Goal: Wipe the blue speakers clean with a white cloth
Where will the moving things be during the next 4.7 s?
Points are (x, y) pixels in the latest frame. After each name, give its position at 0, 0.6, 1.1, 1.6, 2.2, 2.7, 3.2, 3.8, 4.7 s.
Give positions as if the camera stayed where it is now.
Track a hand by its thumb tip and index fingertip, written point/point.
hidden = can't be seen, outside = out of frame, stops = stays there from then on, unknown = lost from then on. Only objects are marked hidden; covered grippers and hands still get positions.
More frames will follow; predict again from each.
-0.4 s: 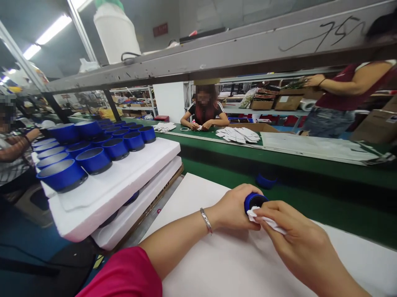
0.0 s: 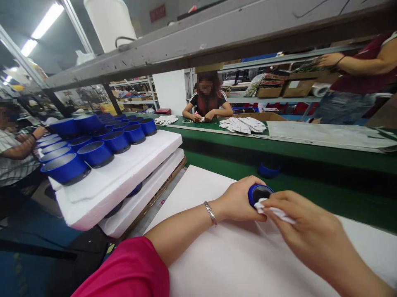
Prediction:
white cloth: (273, 211) (280, 233) (281, 238) (283, 225) (276, 211) (305, 215) (291, 239) (280, 215) (298, 209)
round blue speaker: (260, 196) (259, 200) (260, 204) (266, 201) (264, 204) (265, 199) (263, 198) (265, 196) (262, 192)
left hand: (271, 223)/(266, 192) (270, 222)/(263, 192) (272, 226)/(264, 195) (274, 224)/(271, 193) (273, 225)/(271, 197) (270, 220)/(267, 189) (268, 216)/(267, 187) (273, 217)/(264, 186) (281, 218)/(258, 190)
right hand: (276, 205)/(265, 208) (268, 206)/(261, 211) (268, 209)/(264, 216) (282, 200)/(273, 200) (279, 201)/(268, 204) (290, 196)/(294, 202) (275, 207)/(278, 216) (275, 203)/(272, 204) (288, 190)/(291, 191)

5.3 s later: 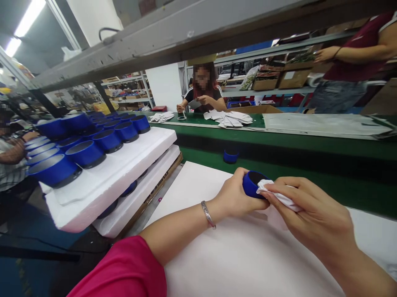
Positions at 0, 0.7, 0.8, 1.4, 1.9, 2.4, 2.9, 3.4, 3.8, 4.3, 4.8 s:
white cloth: (278, 196) (277, 211) (288, 208) (287, 204) (315, 199) (302, 221) (304, 205) (287, 202) (305, 204) (294, 211) (288, 212)
round blue speaker: (255, 185) (256, 182) (265, 187) (268, 199) (268, 191) (276, 210) (272, 197) (262, 182) (263, 188) (268, 190) (263, 189)
left hand: (273, 208)/(253, 180) (271, 203)/(259, 173) (278, 208)/(266, 175) (284, 223)/(266, 188) (283, 217)/(266, 179) (289, 242)/(270, 200) (290, 239)/(279, 187) (278, 196)/(269, 169) (281, 219)/(279, 168) (275, 214)/(274, 168) (280, 214)/(276, 176)
right hand: (269, 191)/(263, 191) (273, 185)/(279, 184) (279, 179)/(285, 180) (277, 181)/(275, 185) (301, 173)/(309, 175) (273, 186)/(280, 193) (287, 178)/(295, 173) (290, 182)/(286, 178) (294, 173)/(300, 172) (290, 182)/(287, 179) (282, 188)/(276, 188)

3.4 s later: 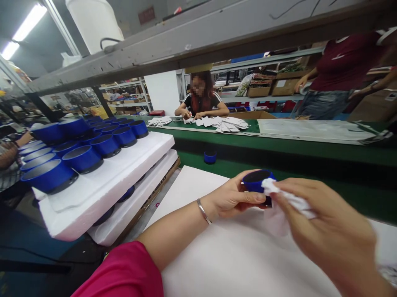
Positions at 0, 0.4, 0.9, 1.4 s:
white cloth: (282, 206) (299, 207) (289, 215) (283, 216)
round blue speaker: (258, 186) (259, 193) (264, 194) (259, 193)
left hand: (273, 200)/(264, 174) (276, 223)/(274, 172) (272, 219)/(269, 173) (276, 218)/(272, 181)
right hand: (284, 187)/(281, 182) (288, 178)/(293, 176) (285, 186)/(282, 183) (276, 193)/(271, 193)

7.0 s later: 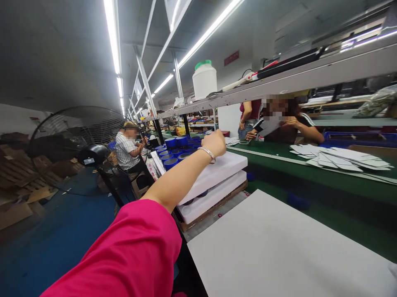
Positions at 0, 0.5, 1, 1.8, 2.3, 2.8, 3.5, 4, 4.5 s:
round blue speaker: hidden outside outside outside outside outside outside outside (395, 251)
left hand: (219, 153)/(216, 138) outside outside outside outside outside (392, 233)/outside outside (379, 222)/outside

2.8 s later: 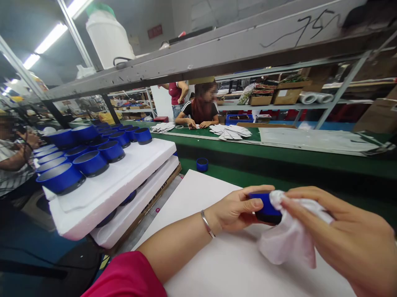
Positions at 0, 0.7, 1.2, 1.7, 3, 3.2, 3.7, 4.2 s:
white cloth: (290, 231) (289, 228) (284, 221) (289, 220) (290, 241) (307, 233) (281, 221) (301, 232)
round blue speaker: (267, 207) (263, 200) (265, 201) (256, 193) (251, 191) (252, 189) (259, 200) (251, 187)
left hand: (263, 202)/(271, 189) (254, 181)/(266, 190) (266, 193)/(264, 183) (249, 177)/(264, 187) (253, 172)/(248, 179) (251, 170)/(251, 174) (257, 173)/(267, 193) (232, 165)/(256, 180)
right hand: (286, 198)/(289, 198) (284, 194)/(286, 193) (277, 195)/(279, 197) (281, 191)/(286, 195) (267, 208)/(268, 214) (283, 201)/(289, 207) (283, 196)/(281, 195) (283, 202)/(285, 208)

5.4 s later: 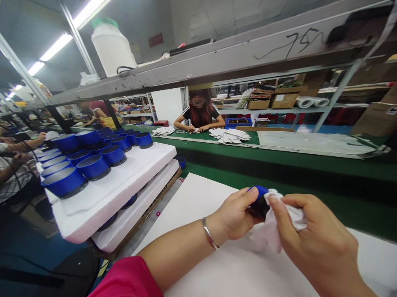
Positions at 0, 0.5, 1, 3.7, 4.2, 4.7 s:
white cloth: (275, 223) (286, 219) (275, 239) hidden hidden hidden
round blue speaker: (259, 202) (251, 191) (235, 186) hidden hidden (208, 166)
round blue speaker: (145, 140) (145, 140) (145, 140) (143, 139) (188, 165) (264, 209)
left hand: (261, 185)/(265, 194) (233, 171)/(258, 184) (229, 167)/(244, 171) (149, 143)/(146, 136) unknown
right hand: (279, 198)/(283, 201) (290, 187)/(298, 199) (256, 209)/(260, 214) unknown

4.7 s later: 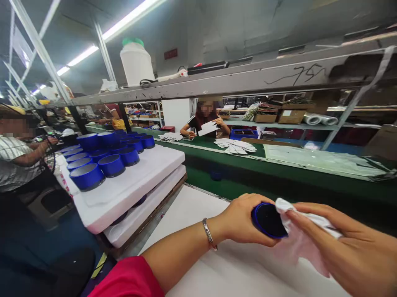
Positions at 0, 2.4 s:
left hand: (286, 250)/(276, 213) (278, 234)/(277, 207)

